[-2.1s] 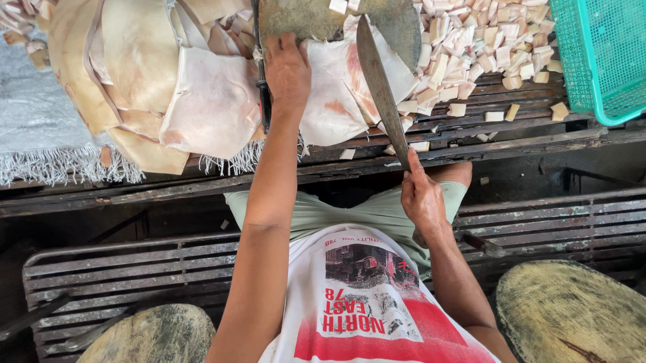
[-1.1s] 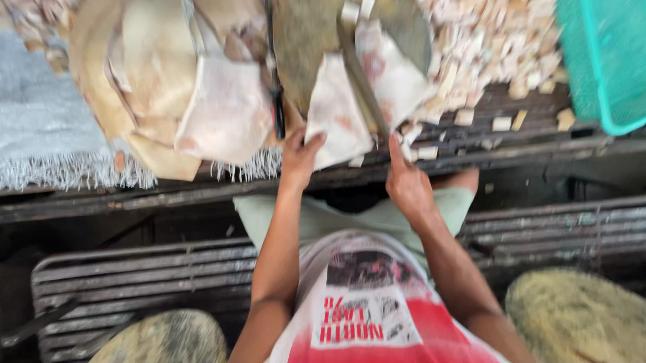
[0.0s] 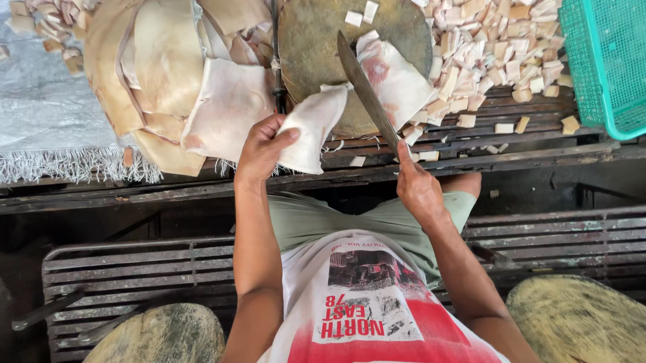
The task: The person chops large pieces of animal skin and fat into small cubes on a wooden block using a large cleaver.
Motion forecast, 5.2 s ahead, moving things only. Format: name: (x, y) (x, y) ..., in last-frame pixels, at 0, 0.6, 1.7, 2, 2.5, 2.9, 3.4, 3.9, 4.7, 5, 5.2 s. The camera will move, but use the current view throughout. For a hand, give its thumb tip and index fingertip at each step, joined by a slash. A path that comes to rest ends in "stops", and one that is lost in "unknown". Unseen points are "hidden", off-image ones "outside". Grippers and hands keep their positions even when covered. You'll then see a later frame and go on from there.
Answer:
large cleaver: (371, 101) (403, 71) (412, 87) (381, 90) (422, 74) (387, 92) (363, 82) (422, 82) (358, 81) (497, 69) (359, 87)
white slab of pork skin: (311, 129) (335, 153) (334, 94) (331, 95) (332, 100) (324, 105) (326, 100) (331, 101) (330, 95) (335, 95) (326, 99)
left hand: (298, 130)/(299, 127) (330, 157)/(330, 155) (308, 83)/(283, 71) (322, 108)/(312, 102) (315, 115)/(308, 109) (313, 115)/(307, 106) (321, 113)/(314, 108) (322, 113)/(314, 108) (332, 113)/(321, 110) (330, 113)/(320, 111) (325, 115)/(318, 104)
right hand: (402, 167)/(402, 136) (415, 144)/(424, 111) (428, 157)/(438, 125) (418, 168)/(421, 135) (439, 159)/(452, 131) (415, 168)/(420, 136) (399, 160)/(400, 130) (414, 156)/(419, 132) (398, 156)/(398, 124) (430, 150)/(456, 129) (399, 165)/(396, 134)

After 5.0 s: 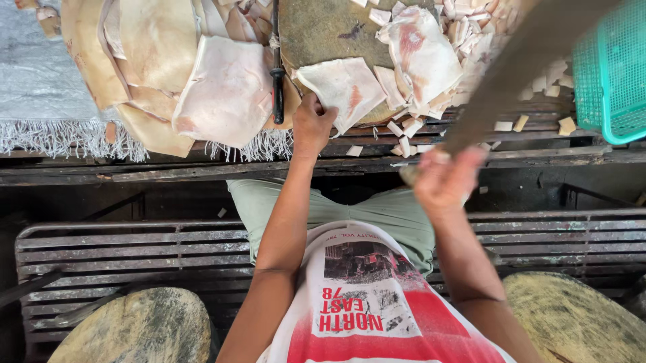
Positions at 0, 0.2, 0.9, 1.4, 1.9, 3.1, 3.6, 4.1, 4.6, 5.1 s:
large cleaver: (510, 76) (366, 84) (367, 73) (361, 71) (390, 82) (432, 75) (466, 55) (495, 23) (499, 52) (462, 89)
white slab of pork skin: (341, 91) (331, 94) (338, 86) (344, 78) (354, 97) (340, 7) (303, 15) stops
pork skin piece with red patch: (422, 56) (422, 56) (422, 56) (422, 56) (422, 56) (422, 56) (422, 56) (422, 56) (435, 54) (368, 81)
left hand: (334, 109)/(324, 106) (329, 110)/(322, 98) (335, 107)/(310, 96) (349, 88)/(318, 49) (363, 86)/(346, 74) (353, 35)/outside (375, 8)/outside (439, 8)/outside (437, 55)/(442, 31) (387, 65)/(366, 23)
right hand: (435, 152)/(463, 133) (401, 165)/(401, 134) (405, 157)/(409, 125) (394, 160)/(395, 130) (402, 147)/(409, 113) (423, 143)/(443, 112) (444, 127)/(468, 100) (467, 85)/(493, 58) (471, 114)/(499, 87) (448, 158)/(469, 131)

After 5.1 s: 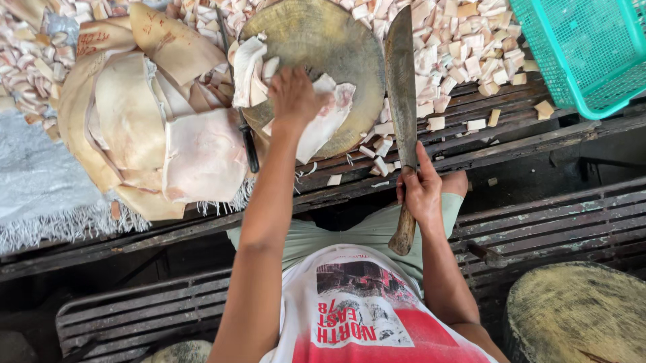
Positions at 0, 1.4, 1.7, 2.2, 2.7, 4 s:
large cleaver: (403, 106) (355, 106) (351, 101) (471, 106) (359, 106) (337, 109)
pork skin piece with red patch: (321, 116) (314, 136) (317, 134) (315, 133) (310, 134) (317, 133)
left hand: (332, 100)/(304, 68) (305, 149)/(264, 129) (298, 142)/(271, 127) (298, 143)/(268, 128) (305, 140)/(273, 124) (320, 142)/(286, 118)
right hand: (408, 171)/(422, 141) (393, 175)/(393, 148) (385, 186)/(386, 158) (429, 187)/(469, 171) (385, 174)/(387, 143) (375, 188)/(375, 162)

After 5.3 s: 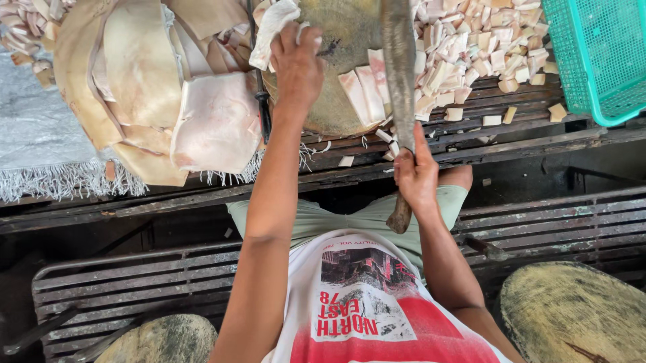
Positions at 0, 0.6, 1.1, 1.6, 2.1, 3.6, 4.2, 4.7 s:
large cleaver: (401, 81) (430, 85) (429, 87) (397, 83) (405, 73) (407, 76) (417, 74) (403, 74)
ragged strip of pork skin: (392, 75) (392, 75) (389, 75) (362, 76) (359, 81) (364, 101) (361, 108) (357, 110)
left hand: (321, 63)/(317, 35) (355, 92)/(360, 80) (396, 76)/(382, 56) (361, 84)/(343, 46) (348, 87)/(332, 69) (352, 116)/(351, 103) (354, 116)/(350, 107) (354, 123)/(348, 112)
right hand: (405, 156)/(418, 125) (422, 157)/(442, 129) (422, 154)/(442, 126) (414, 164)/(423, 134) (405, 163)/(416, 133) (427, 159)/(436, 130) (431, 160)/(443, 132) (424, 163)/(433, 134)

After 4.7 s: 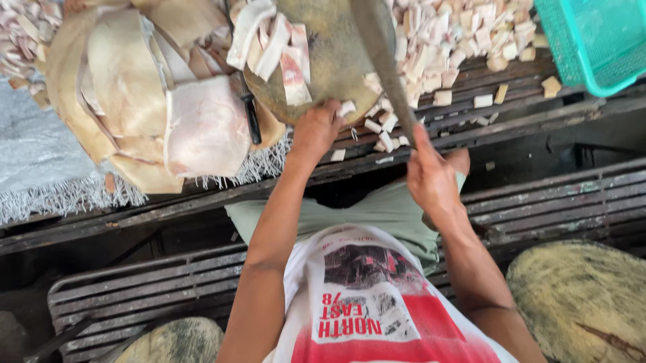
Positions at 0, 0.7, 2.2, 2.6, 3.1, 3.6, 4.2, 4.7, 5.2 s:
large cleaver: (387, 69) (375, 85) (462, 66) (392, 67) (373, 73) (362, 76) (373, 86) (400, 79) (424, 85)
pink-stained strip of pork skin: (294, 77) (296, 69) (352, 105) (350, 101) (350, 97) (347, 103) (354, 99) hidden hidden
pale strip of pork skin: (301, 44) (301, 44) (301, 44) (301, 44) (301, 44) (301, 44) (301, 44) (303, 50) (360, 99)
left hand: (344, 122)/(337, 110) (321, 103)/(310, 92) (330, 113)/(329, 104) (332, 107)/(333, 100) (333, 102)/(334, 101) (331, 99)/(334, 99) (327, 93)/(322, 84) (306, 76)/(296, 57) (341, 103)/(342, 92)
right hand: (415, 158)/(421, 128) (406, 172)/(410, 140) (443, 155)/(468, 131) (416, 156)/(425, 127) (409, 160)/(410, 128) (403, 161)/(403, 131) (406, 167)/(412, 137) (424, 156)/(430, 129) (429, 161)/(441, 131)

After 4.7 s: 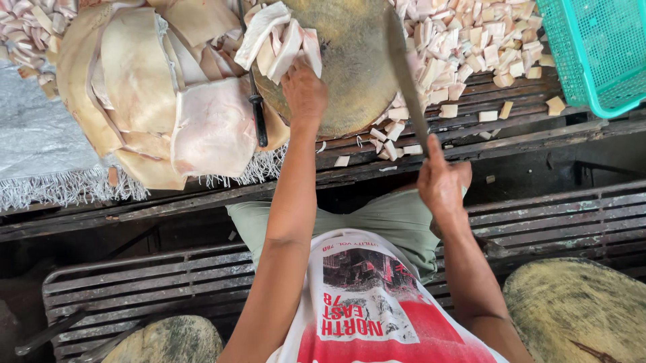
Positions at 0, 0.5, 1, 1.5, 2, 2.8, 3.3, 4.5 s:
large cleaver: (407, 86) (430, 93) (411, 81) (401, 76) (389, 80) (388, 90) (383, 94) (374, 87)
pale strip of pork skin: (312, 52) (366, 103) (362, 114) (363, 109) (360, 109) (360, 102) hidden hidden
pale strip of pork skin: (306, 79) (306, 79) (306, 79) (306, 79) (306, 79) (303, 69) (321, 92) (355, 109)
left hand: (313, 78)/(304, 59) (347, 106)/(348, 95) (340, 123)/(338, 116) (346, 114)/(345, 109) (346, 110)/(345, 107) (330, 104)/(309, 80) (321, 112)/(297, 87) (332, 126)/(340, 114)
right hand: (427, 162)/(434, 136) (432, 168)/(446, 139) (426, 170)/(446, 146) (417, 165)/(428, 140) (412, 169)/(418, 142) (414, 171)/(423, 143) (404, 161)/(409, 133) (409, 169)/(410, 139)

